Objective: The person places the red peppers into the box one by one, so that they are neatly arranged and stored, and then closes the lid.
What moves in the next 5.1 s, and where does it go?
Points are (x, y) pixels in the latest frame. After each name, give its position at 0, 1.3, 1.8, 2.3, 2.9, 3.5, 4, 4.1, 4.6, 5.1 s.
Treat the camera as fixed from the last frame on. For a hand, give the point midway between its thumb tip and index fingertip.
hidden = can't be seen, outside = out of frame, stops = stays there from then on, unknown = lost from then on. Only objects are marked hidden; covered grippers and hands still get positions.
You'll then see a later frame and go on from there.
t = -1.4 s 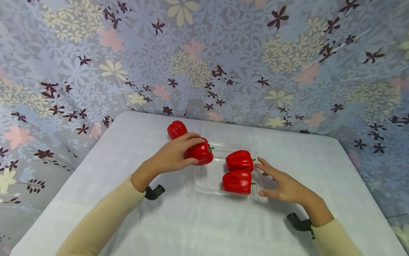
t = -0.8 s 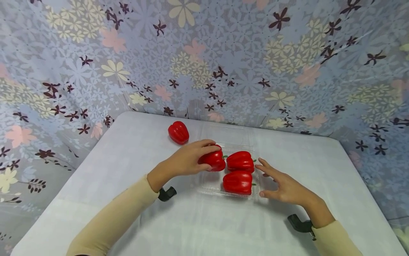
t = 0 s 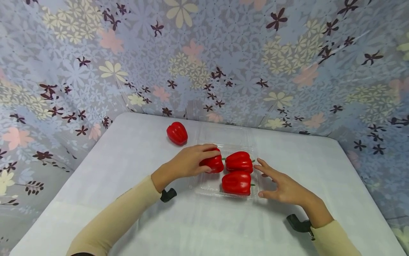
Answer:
red bell pepper: (177, 133) (177, 133) (177, 133) (177, 133) (178, 133) (178, 133) (183, 137) (182, 139) (184, 141) (183, 143)
left hand: (220, 162) (220, 164) (221, 164) (217, 153) (190, 135) (185, 128) (188, 132) (188, 133) (191, 139) (192, 142)

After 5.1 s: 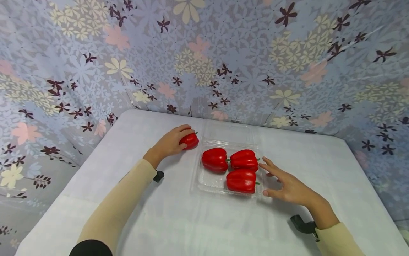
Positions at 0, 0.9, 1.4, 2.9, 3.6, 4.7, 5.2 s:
red bell pepper: (188, 141) (187, 140) (184, 141) (198, 154) (214, 173) (213, 178) (212, 178)
left hand: (196, 139) (195, 139) (192, 140) (207, 153) (223, 174) (222, 182) (221, 182)

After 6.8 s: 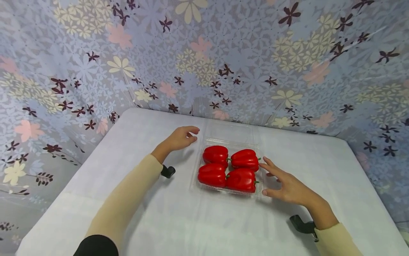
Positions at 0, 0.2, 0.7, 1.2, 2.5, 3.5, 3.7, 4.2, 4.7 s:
left hand: (203, 134) (202, 131) (206, 128) (209, 131) (211, 116) (207, 116) stops
right hand: (263, 176) (264, 177) (262, 178) (263, 178) (263, 177) (257, 183) (257, 183) (271, 156) (272, 127)

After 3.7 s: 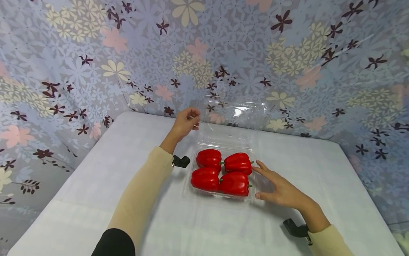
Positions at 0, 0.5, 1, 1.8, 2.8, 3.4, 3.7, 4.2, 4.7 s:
left hand: (205, 117) (204, 116) (205, 115) (205, 113) (206, 115) (203, 111) (204, 113) (203, 116) (202, 127)
right hand: (257, 180) (269, 154) (268, 125) (264, 120) (267, 125) (273, 121) (272, 121) (271, 125) (271, 134)

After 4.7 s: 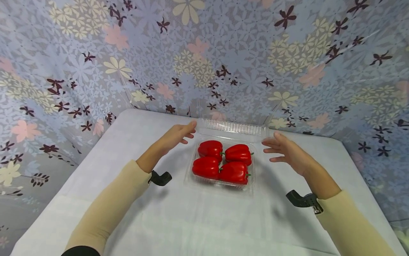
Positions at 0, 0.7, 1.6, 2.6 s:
left hand: (201, 126) (199, 150) (196, 162) (195, 166)
right hand: (271, 136) (263, 161) (258, 173) (256, 175)

